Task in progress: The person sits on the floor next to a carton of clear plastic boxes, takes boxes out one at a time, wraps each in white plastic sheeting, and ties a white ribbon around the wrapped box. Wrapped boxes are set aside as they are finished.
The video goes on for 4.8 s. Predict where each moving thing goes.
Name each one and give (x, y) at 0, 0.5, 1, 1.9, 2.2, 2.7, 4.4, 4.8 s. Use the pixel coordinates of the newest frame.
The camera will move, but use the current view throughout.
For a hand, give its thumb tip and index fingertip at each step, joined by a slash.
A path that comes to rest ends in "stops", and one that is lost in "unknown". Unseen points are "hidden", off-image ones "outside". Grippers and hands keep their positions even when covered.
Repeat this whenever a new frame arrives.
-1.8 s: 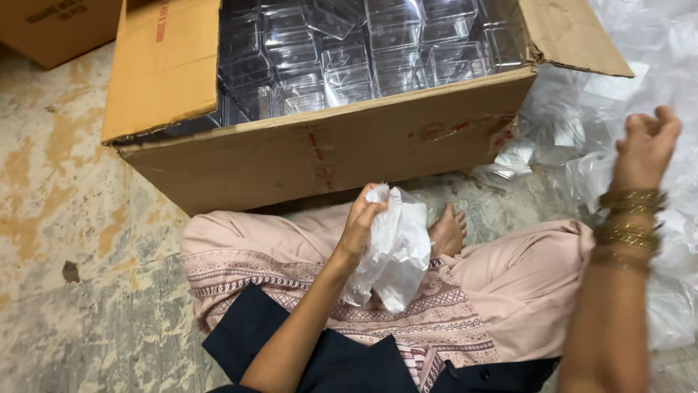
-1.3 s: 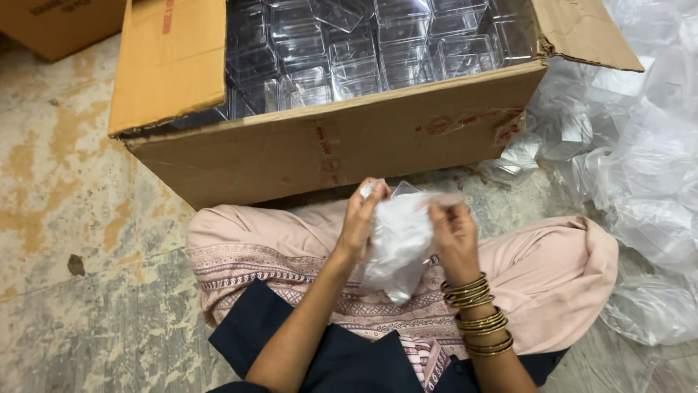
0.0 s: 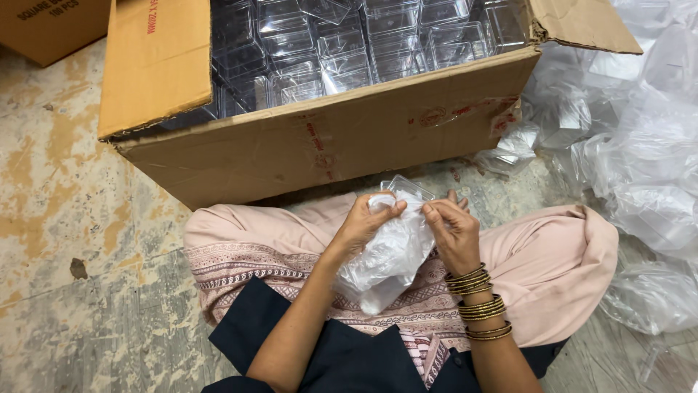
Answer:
crumpled white plastic sheeting: (387, 253) (384, 254) (393, 244) (382, 240) (386, 238) (377, 251) (357, 226) (356, 227)
clear plastic wrapper: hidden hidden hidden hidden hidden (442, 232) outside outside
left hand: (403, 205)/(401, 211) (401, 206)/(400, 213) (401, 220)/(403, 213) (388, 201)/(391, 200) (389, 197)/(393, 199) (390, 199)/(394, 217) (356, 191)/(359, 173) (349, 195)/(356, 186)
right hand: (426, 208)/(422, 210) (424, 211)/(419, 211) (448, 213)/(448, 192) (422, 211)/(415, 200) (425, 219)/(416, 200) (496, 213)/(488, 208) (418, 128)/(445, 83) (416, 211)/(426, 178)

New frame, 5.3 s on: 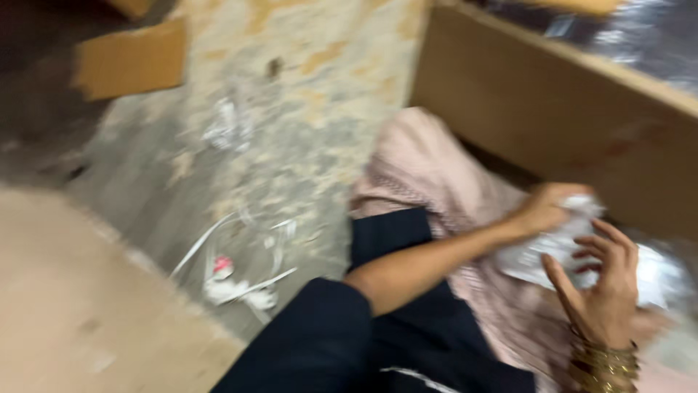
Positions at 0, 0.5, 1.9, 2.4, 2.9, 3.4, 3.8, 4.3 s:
crumpled white plastic sheeting: (551, 242) (554, 218) (536, 219) stops
long white ribbon: (245, 227) (245, 227) (273, 211) (473, 196) (611, 196) (666, 261) (674, 200) (618, 189)
left hand: (586, 210)/(605, 195) (573, 189)/(587, 176) (363, 231)/(369, 219) (454, 102)/(467, 90) (397, 151)/(404, 164) (631, 327)/(661, 262) (545, 174)/(565, 199) (452, 116)/(468, 85)
right hand: (551, 257)/(587, 240) (529, 252)/(578, 235) (473, 260)/(502, 202) (491, 259)/(475, 257) (633, 248)/(610, 260) (683, 233)/(655, 253) (670, 263)/(673, 213) (643, 291)/(634, 279)

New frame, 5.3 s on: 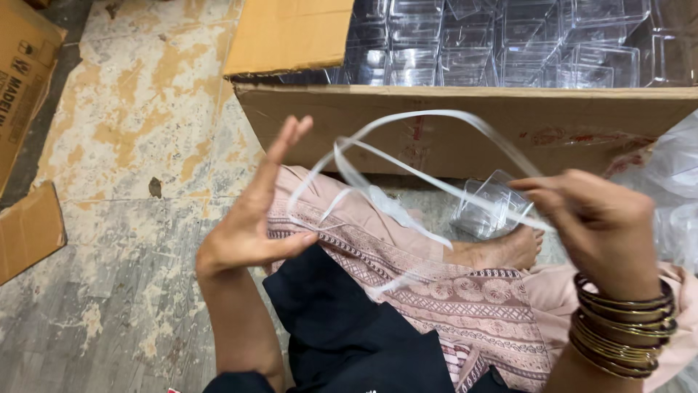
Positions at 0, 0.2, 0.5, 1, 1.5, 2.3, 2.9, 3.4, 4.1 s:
long white ribbon: (398, 158) (417, 185) (478, 124) (363, 151) (420, 200) (456, 120) (427, 148) (381, 178) (319, 157)
left hand: (324, 237)/(303, 128) (419, 242)/(413, 130) (451, 148)/(469, 171) (178, 90)/(158, 48) (450, 263)/(465, 189) (416, 181)/(406, 125) (440, 223)/(455, 233) (389, 146)/(412, 159) (363, 132)/(373, 146)
right hand: (528, 193)/(521, 183) (458, 229)/(473, 219) (453, 218)/(438, 156) (505, 220)/(495, 241) (434, 188)/(432, 206) (495, 156)/(479, 182) (453, 173)/(433, 165) (450, 192)/(443, 183) (364, 234)/(357, 222)

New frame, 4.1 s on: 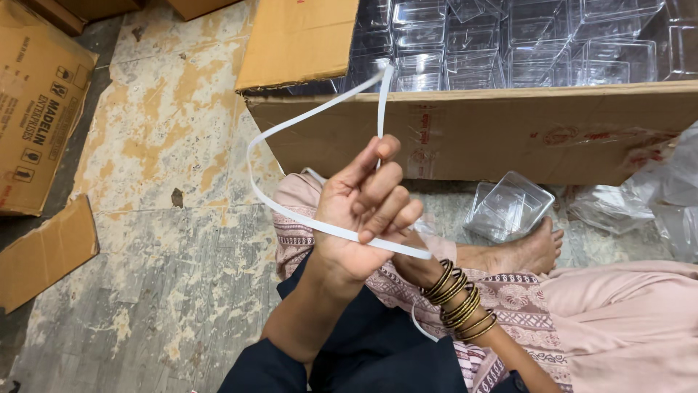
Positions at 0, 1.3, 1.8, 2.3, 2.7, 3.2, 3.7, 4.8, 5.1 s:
long white ribbon: (327, 164) (286, 193) (332, 212) (328, 227) (345, 196) (309, 216) (284, 221) (393, 221) (416, 216)
left hand: (367, 139)/(376, 151) (108, 275)/(73, 254) (223, 243)/(224, 215) (389, 213)/(386, 224) (348, 191)/(355, 205) (424, 228)/(427, 248) (432, 240)/(432, 258) (383, 200)/(362, 200) (418, 208)/(410, 207)
right hand: (376, 238)/(369, 227) (444, 255)/(447, 264) (435, 256)/(437, 260) (450, 265)/(444, 262) (522, 275)/(508, 264) (430, 253)/(431, 245) (440, 250)/(429, 221) (553, 306)/(542, 213) (459, 251)/(487, 175)

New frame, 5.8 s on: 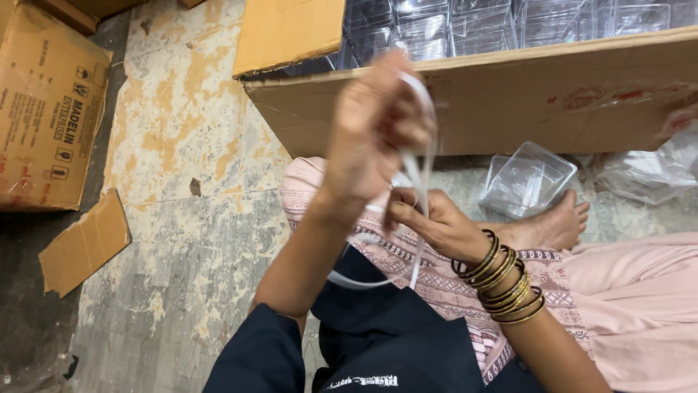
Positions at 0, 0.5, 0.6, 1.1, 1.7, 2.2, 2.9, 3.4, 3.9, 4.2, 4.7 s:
long white ribbon: (414, 180) (380, 204) (420, 210) (416, 217) (394, 232) (442, 239) (401, 206) (402, 203) (403, 199) (393, 194) (410, 199)
left hand: (376, 60)/(392, 91) (354, 153)/(342, 114) (408, 210)/(406, 157) (395, 165)/(416, 171) (345, 158)/(358, 174) (406, 240)/(423, 201) (391, 221)/(381, 238) (390, 218)/(379, 236) (392, 211)/(384, 231) (384, 203)/(378, 224) (397, 212)/(388, 232)
right hand: (403, 215)/(406, 223) (429, 223)/(444, 228) (427, 225)/(441, 225) (404, 209)/(407, 184) (390, 228)/(381, 199) (418, 236)/(427, 255) (473, 191)/(468, 162) (436, 202)/(431, 184) (429, 206)/(426, 206) (443, 212)/(435, 210) (439, 204)/(439, 193)

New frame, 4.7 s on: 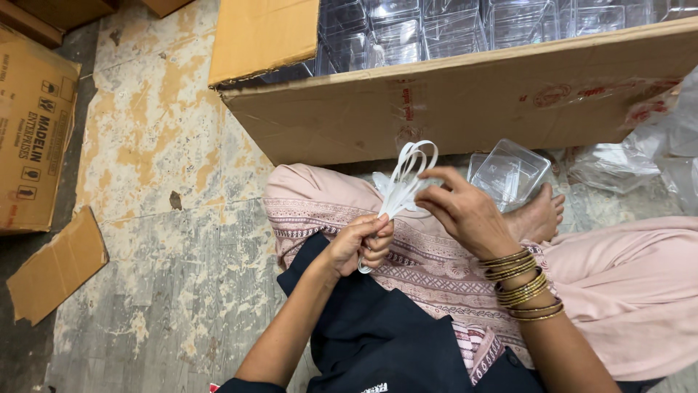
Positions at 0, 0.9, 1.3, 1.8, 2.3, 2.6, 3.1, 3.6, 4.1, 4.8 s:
long white ribbon: (395, 201) (401, 206) (406, 212) (407, 215) (408, 212) (422, 240) (401, 190) (410, 189) (402, 189) (424, 188)
left hand: (383, 215)/(374, 235) (388, 223)/(377, 240) (394, 227)/(384, 242) (397, 230)/(380, 245) (396, 228)/(382, 243) (410, 257)/(404, 254) (394, 209)/(399, 222) (402, 211)/(409, 216) (396, 207)/(406, 211) (405, 212)/(406, 199)
right hand: (423, 205)/(423, 193) (422, 222)/(430, 212) (418, 235)/(420, 217) (439, 207)/(440, 195) (435, 222)/(428, 210) (432, 223)/(420, 216) (418, 227)/(412, 218) (416, 215)/(417, 208) (415, 216)/(417, 205) (421, 200)/(425, 192)

